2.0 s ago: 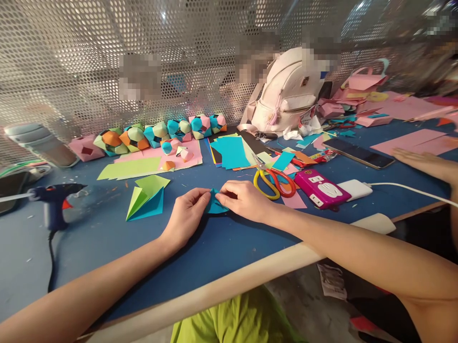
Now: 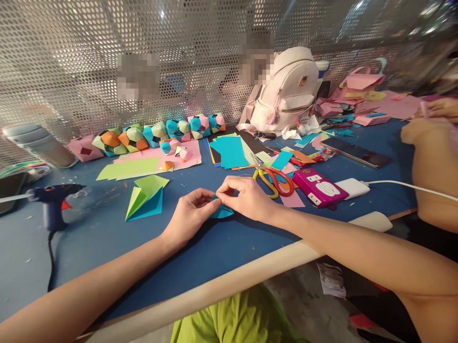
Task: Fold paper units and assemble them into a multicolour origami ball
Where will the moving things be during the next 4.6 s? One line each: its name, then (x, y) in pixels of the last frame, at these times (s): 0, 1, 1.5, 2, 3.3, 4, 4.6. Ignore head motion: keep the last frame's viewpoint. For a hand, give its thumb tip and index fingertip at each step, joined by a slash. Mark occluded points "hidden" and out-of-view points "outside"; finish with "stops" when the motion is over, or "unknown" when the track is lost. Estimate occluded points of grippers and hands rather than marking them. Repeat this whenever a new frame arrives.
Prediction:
small folded blue paper unit: (222, 211) (221, 199) (218, 193) (214, 199) (199, 187) (187, 174) (187, 174)
left hand: (222, 200)/(218, 202) (219, 195)/(220, 198) (217, 195)/(216, 189) (210, 199)/(210, 200) (196, 186)/(194, 184) (152, 166)/(153, 165) (138, 174)/(141, 170)
right hand: (219, 195)/(224, 201) (222, 185)/(224, 193) (223, 190)/(226, 198) (217, 199)/(220, 201) (218, 193)/(219, 196) (216, 196)/(217, 198) (182, 242)/(177, 218)

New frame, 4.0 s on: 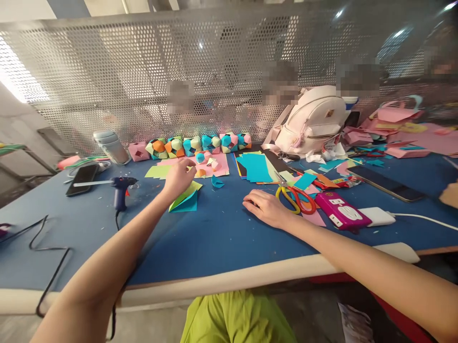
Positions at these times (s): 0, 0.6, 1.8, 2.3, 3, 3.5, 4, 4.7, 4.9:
light green paper square: (192, 189) (188, 180) (181, 166) (222, 182) (235, 198) (240, 206) (236, 213) (232, 216) (233, 216)
left hand: (196, 170)/(196, 169) (181, 175)/(184, 172) (176, 163)/(171, 162) (215, 180)/(213, 175) (234, 199)/(234, 195) (232, 202)/(235, 204) (226, 205)/(224, 207) (222, 206)/(221, 208) (222, 206)/(221, 208)
right hand: (245, 202)/(244, 204) (217, 234)/(212, 215) (229, 208)/(233, 191) (253, 187)/(254, 191) (242, 195)/(241, 196) (244, 198)/(240, 197) (244, 207)/(239, 211) (241, 216)/(236, 220) (241, 216)/(236, 220)

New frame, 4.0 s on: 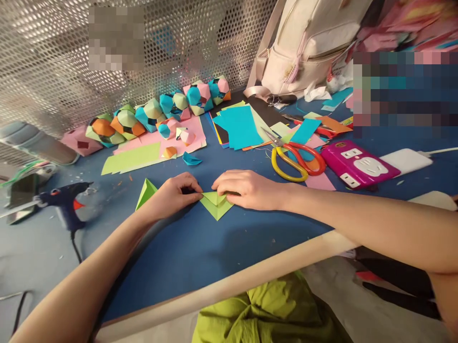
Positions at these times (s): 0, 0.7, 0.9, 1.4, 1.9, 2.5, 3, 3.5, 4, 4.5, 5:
left hand: (204, 195)/(203, 198) (198, 197)/(199, 199) (198, 198)/(200, 200) (198, 198)/(200, 200) (198, 198)/(201, 199) (202, 194)/(202, 198) (201, 197)/(201, 199) (203, 206)/(207, 210) (213, 221)/(217, 228) (208, 229)/(214, 233) (209, 231)/(217, 233)
right hand: (226, 193)/(220, 201) (223, 209)/(219, 213) (223, 209)/(219, 213) (223, 208)/(220, 210) (222, 210)/(219, 212) (222, 210)/(219, 213) (222, 211)/(220, 213) (221, 210)/(221, 213) (222, 210)/(220, 215) (232, 200)/(220, 196) unknown

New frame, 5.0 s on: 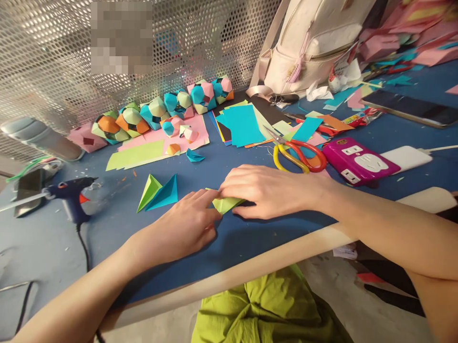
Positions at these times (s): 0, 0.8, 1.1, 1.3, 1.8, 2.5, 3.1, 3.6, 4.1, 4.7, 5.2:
light green paper square: (225, 204) (219, 200) (223, 200) (223, 200) (227, 198) (223, 175) (223, 191) (226, 181) (225, 186) (228, 194) (231, 196)
left hand: (212, 224)/(219, 226) (214, 226)/(219, 223) (216, 226)/(217, 224) (213, 222)/(213, 217) (202, 189)/(208, 177) (207, 169)/(203, 162) (212, 174)/(207, 172) (220, 183)/(216, 172) (214, 187)/(217, 183) (206, 193)/(213, 195) (219, 193)/(213, 198)

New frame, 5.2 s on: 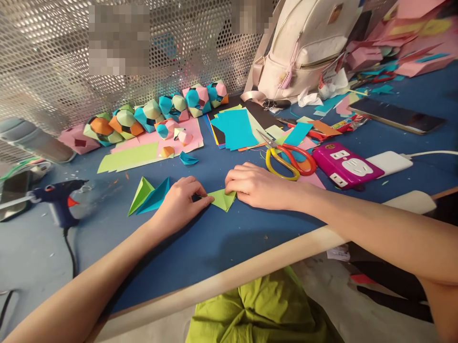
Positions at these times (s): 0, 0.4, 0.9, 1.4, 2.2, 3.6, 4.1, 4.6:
light green paper square: (223, 199) (226, 200) (225, 202) (222, 202) (226, 203) (220, 185) (216, 182) (210, 181)
left hand: (211, 197)/(205, 201) (214, 201)/(223, 206) (213, 200)/(221, 203) (206, 194)/(212, 198) (208, 200)/(224, 201) (207, 182)/(209, 182) stops
right hand: (237, 189)/(229, 196) (237, 189)/(229, 196) (237, 193)/(227, 198) (235, 193)/(220, 194) unknown

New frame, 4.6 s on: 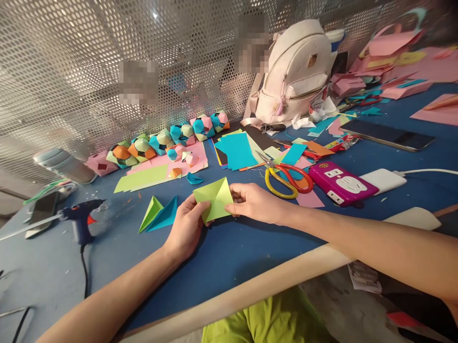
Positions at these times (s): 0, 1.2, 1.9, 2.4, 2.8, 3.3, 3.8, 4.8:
light green paper square: (214, 199) (221, 209) (232, 212) (234, 215) (234, 214) (228, 204) (226, 208) (219, 205)
left hand: (213, 201)/(214, 199) (213, 209)/(212, 191) (217, 218)/(224, 197) (216, 218)/(228, 205) (214, 220)/(228, 208) (222, 216)/(221, 202) (229, 216)/(226, 203) (214, 199)/(214, 197)
right hand: (224, 212)/(224, 205) (232, 200)/(224, 192) (240, 198)/(235, 204) (242, 202)/(231, 211) (241, 202)/(240, 209) (241, 196)/(235, 201) (235, 194)/(225, 188) (225, 197)/(228, 194)

